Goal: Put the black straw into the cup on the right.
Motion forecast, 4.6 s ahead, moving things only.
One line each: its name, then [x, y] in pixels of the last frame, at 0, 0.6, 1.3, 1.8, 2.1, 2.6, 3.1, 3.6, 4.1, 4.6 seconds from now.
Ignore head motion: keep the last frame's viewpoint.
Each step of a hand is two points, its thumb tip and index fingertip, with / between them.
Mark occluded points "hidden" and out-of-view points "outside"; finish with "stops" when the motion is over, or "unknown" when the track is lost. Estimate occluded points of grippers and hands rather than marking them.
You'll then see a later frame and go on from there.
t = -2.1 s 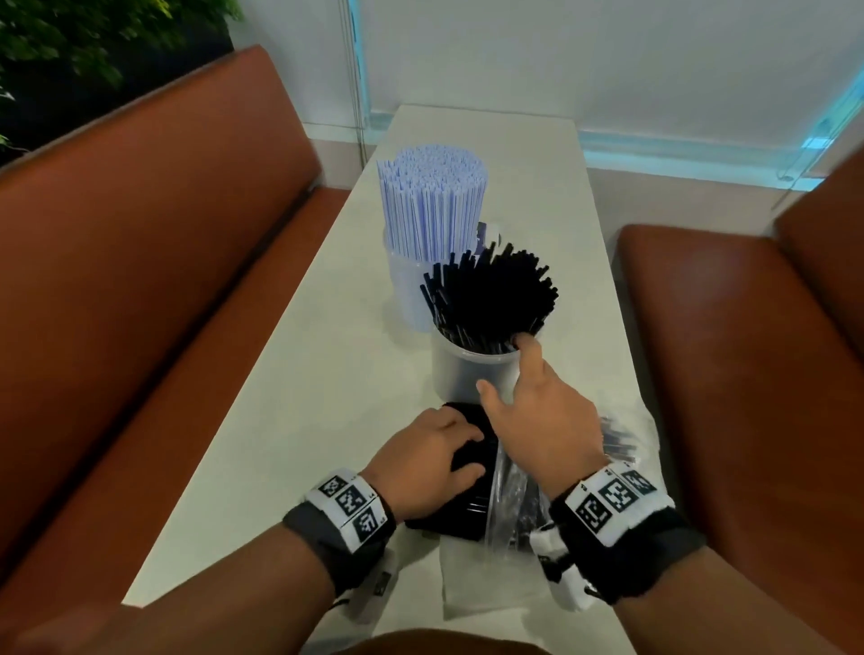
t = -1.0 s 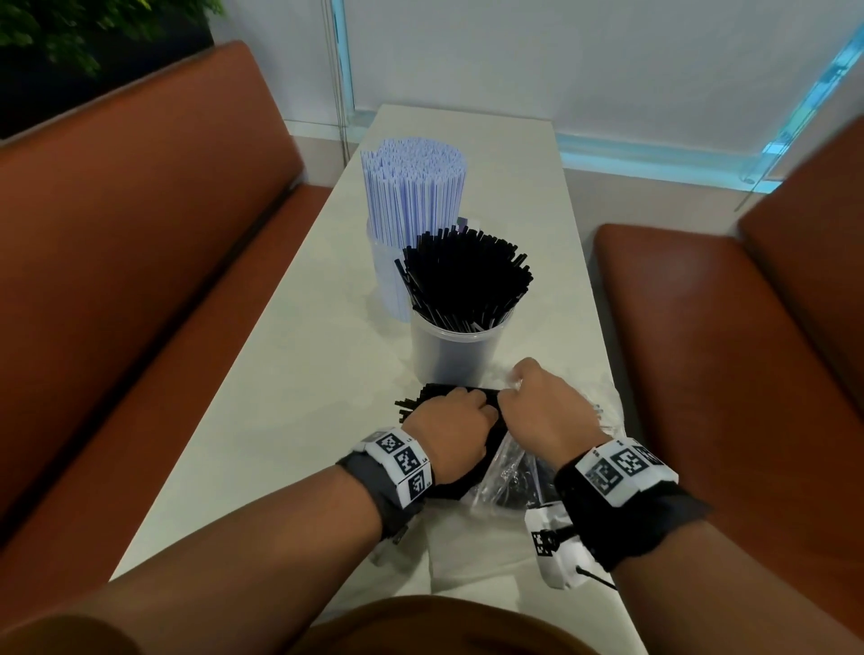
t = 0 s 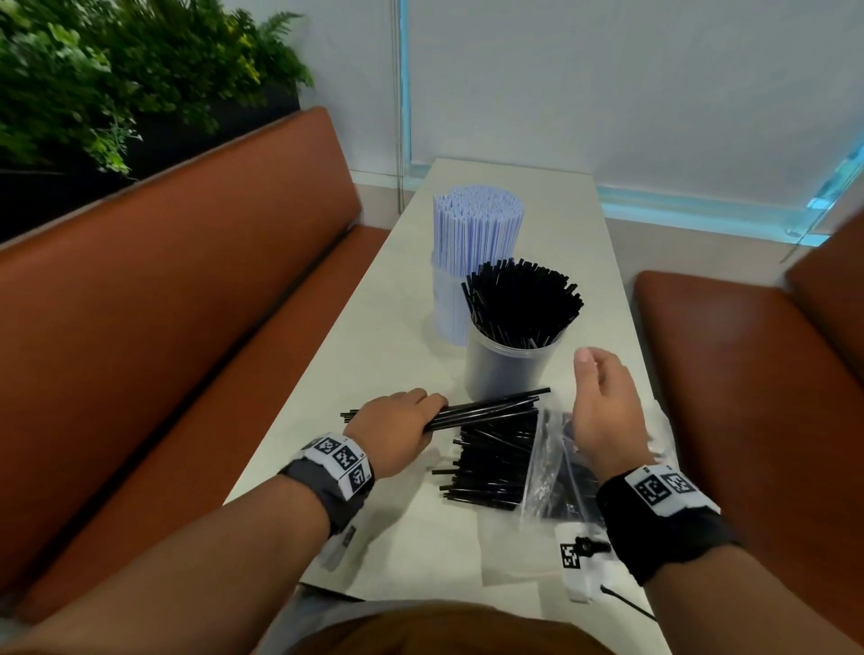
bunch of black straws: [447, 412] [499, 372] [514, 298] [487, 312] [471, 288] [490, 273] hidden hidden hidden hidden
left hand: [433, 425]/[443, 405] [504, 387]/[509, 374] [551, 297]/[534, 283] [516, 299]/[513, 283] [490, 260]/[483, 252] [513, 274]/[503, 274] [549, 285]/[525, 248] [554, 321]/[514, 255] [577, 289]/[562, 256] [571, 299]/[548, 256]
right hand: [584, 352]/[572, 355] [590, 346]/[555, 357] [571, 333]/[519, 348] [483, 400]/[496, 392] [529, 360]/[537, 346] [519, 357]/[538, 364] [514, 352]/[522, 351] [519, 359]/[522, 351] [514, 352]/[526, 354] [512, 353]/[526, 357]

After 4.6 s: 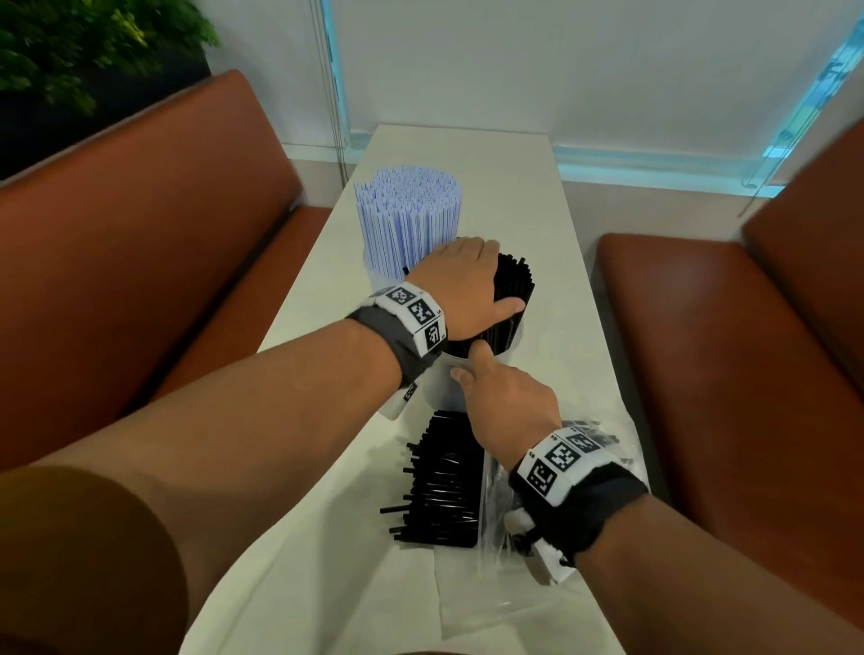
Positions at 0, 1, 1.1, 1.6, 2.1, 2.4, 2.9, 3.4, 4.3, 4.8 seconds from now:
bunch of black straws: hidden hidden hidden hidden [385, 435] [392, 429] [430, 410] [393, 322] [408, 328] [408, 260]
clear plastic bag of black straws: [508, 497] [519, 513] [519, 513] [524, 509] [517, 500] [510, 498] stops
left hand: [521, 301]/[493, 248] [482, 489]/[485, 440] [495, 488]/[495, 440] [490, 461]/[489, 435] [366, 442]/[367, 425] [382, 441]/[388, 421] [447, 417]/[447, 396] [414, 287]/[407, 280] [432, 300]/[416, 280] [419, 200]/[411, 198]
right hand: [459, 368]/[475, 371] [499, 436]/[511, 429] [501, 433]/[511, 427] [504, 421]/[510, 414] [504, 409]/[495, 405] [483, 372]/[466, 373] [503, 366]/[471, 380] [512, 357]/[462, 381] [425, 402]/[443, 405] [480, 367]/[487, 351]

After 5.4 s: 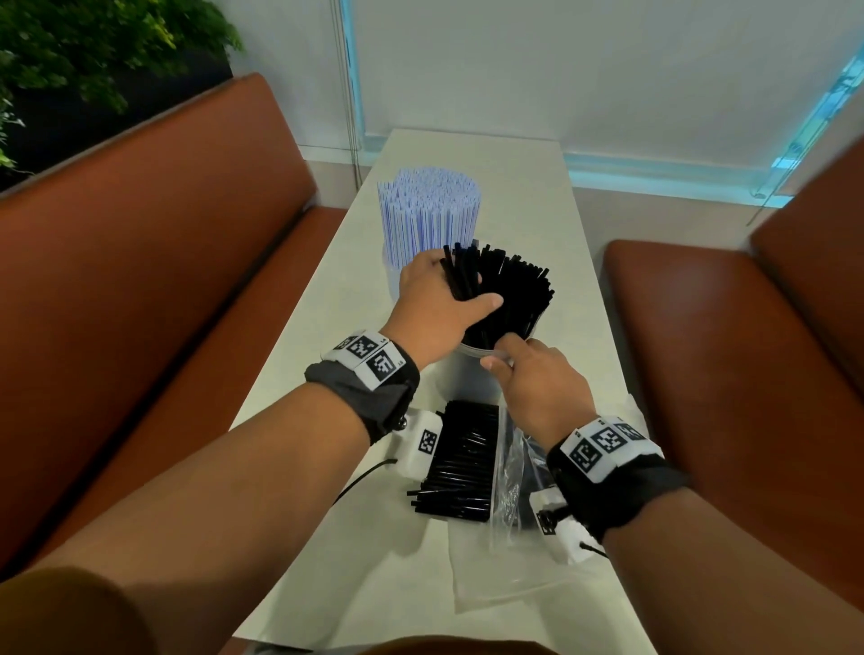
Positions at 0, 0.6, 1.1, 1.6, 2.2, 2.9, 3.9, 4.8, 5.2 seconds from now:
bunch of black straws: hidden hidden hidden hidden [468, 429] [391, 414] [433, 369] [439, 330] [443, 267]
clear plastic bag of black straws: [521, 479] [521, 479] [521, 479] [526, 495] [534, 500] [517, 492] stops
left hand: [501, 295]/[481, 284] [516, 311]/[493, 255] [514, 318]/[486, 260] [488, 459]/[491, 433] [490, 456]/[491, 428] [384, 423]/[383, 408] [451, 330]/[437, 332] [453, 299]/[450, 294] [445, 228]/[436, 216]
right hand: [489, 354]/[496, 360] [492, 354]/[494, 353] [498, 356]/[501, 344] [514, 431]/[521, 437] [508, 425]/[516, 394] [513, 369]/[501, 365] [529, 381]/[471, 399] [465, 421]/[471, 391] [495, 356]/[501, 360]

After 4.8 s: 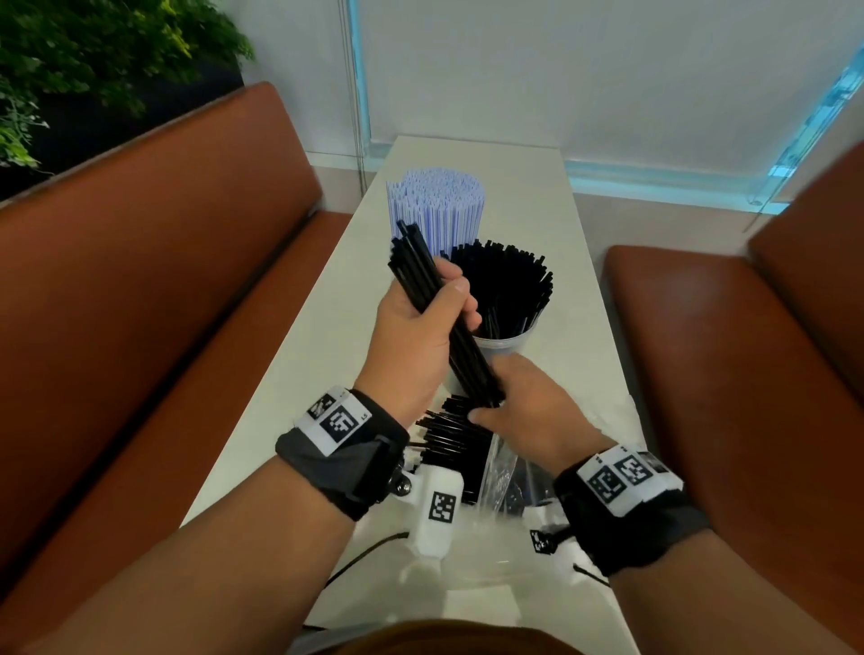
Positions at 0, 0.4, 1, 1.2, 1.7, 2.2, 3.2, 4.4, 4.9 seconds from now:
bunch of black straws: [445, 317] [450, 258] [450, 235] [457, 206] [478, 270] hidden hidden hidden hidden
bunch of black straws: hidden hidden hidden hidden hidden hidden hidden [397, 405] [442, 401]
left hand: [460, 286]/[457, 280] [452, 220]/[445, 210] [457, 199]/[450, 205] [458, 157]/[450, 170] [505, 268]/[477, 284] [521, 286]/[508, 245] [482, 438]/[486, 424] [400, 410]/[412, 398] [459, 409]/[457, 394]
right hand: [470, 407]/[475, 379] [498, 347]/[504, 351] [491, 344]/[504, 349] [501, 348]/[506, 350] [492, 345]/[504, 347] [494, 350]/[499, 345] [499, 411]/[518, 431] [513, 391]/[528, 392] [512, 342]/[485, 360]

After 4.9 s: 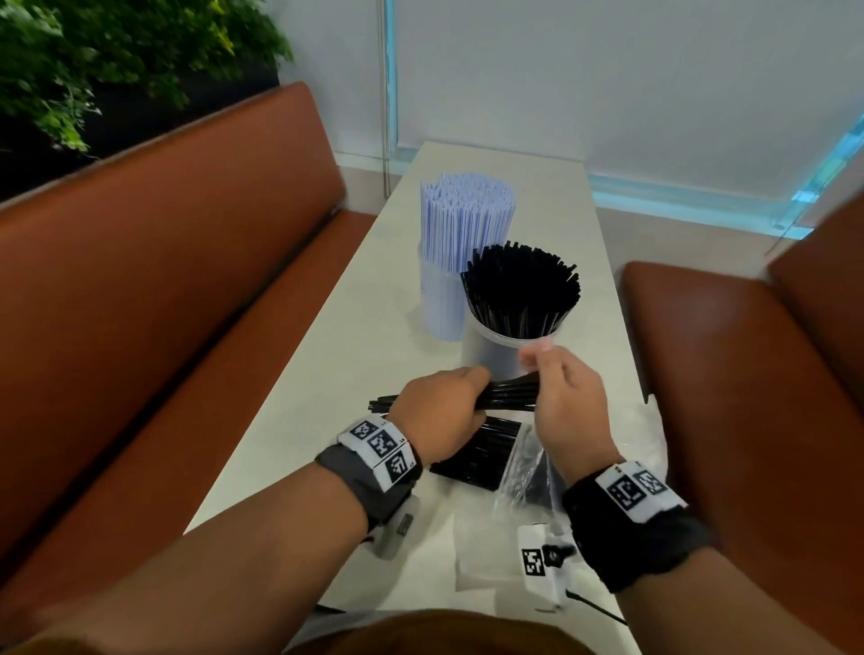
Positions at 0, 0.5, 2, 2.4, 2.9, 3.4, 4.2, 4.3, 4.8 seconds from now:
bunch of black straws: [466, 397] [470, 308] [475, 232] [490, 264] hidden hidden hidden hidden hidden
bunch of black straws: hidden hidden hidden hidden hidden hidden [503, 434] [505, 436] [463, 413]
left hand: [482, 406]/[481, 392] [500, 285]/[493, 278] [483, 194]/[480, 195] [517, 263]/[505, 274] [545, 288]/[534, 248] [547, 316]/[540, 267] [516, 455]/[515, 418] [513, 452]/[513, 422] [465, 419]/[472, 406]
right hand: [541, 343]/[512, 359] [576, 357]/[526, 375] [517, 345]/[529, 349] [514, 345]/[532, 351] [515, 348]/[525, 350] [521, 355]/[525, 340] [538, 411]/[550, 406] [540, 408]/[550, 405] [541, 401]/[550, 390]

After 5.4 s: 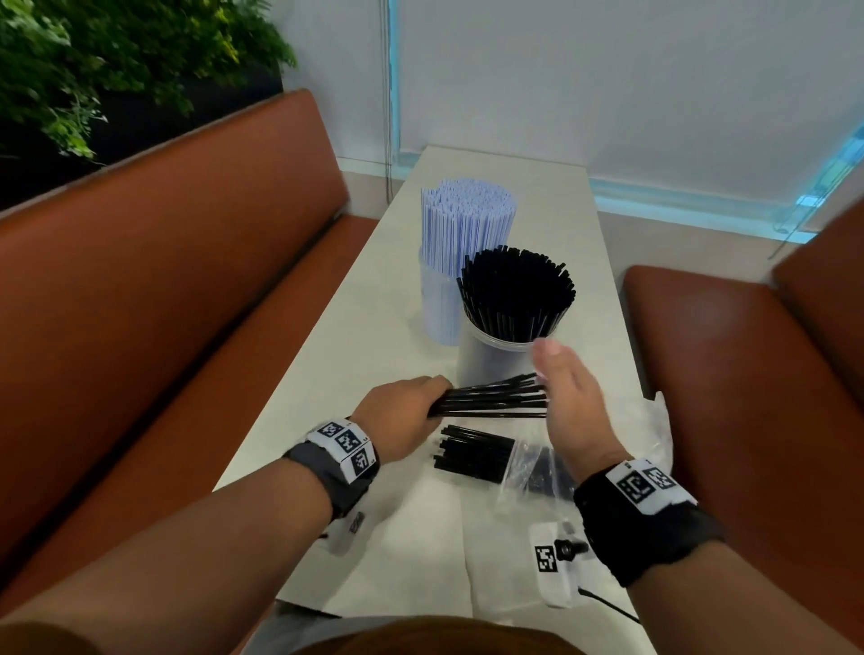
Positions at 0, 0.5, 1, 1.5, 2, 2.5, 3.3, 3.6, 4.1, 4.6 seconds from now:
bunch of black straws: [454, 401] [487, 378] [490, 300] [485, 303] [473, 272] [479, 228] [508, 284] hidden hidden hidden
left hand: [442, 411]/[447, 397] [500, 390]/[495, 385] [530, 289]/[516, 295] [526, 313]/[517, 316] [488, 235]/[483, 235] [486, 183]/[480, 186] [533, 294]/[513, 276] [549, 265]/[527, 220] [538, 324]/[528, 270] [500, 445]/[505, 424]
right hand: [545, 347]/[516, 352] [584, 330]/[531, 353] [575, 340]/[510, 351] [481, 393]/[482, 389] [506, 389]/[505, 344] [517, 346]/[523, 352] [518, 350]/[525, 353] [516, 348]/[523, 351] [523, 359]/[518, 347] [516, 415]/[553, 412]

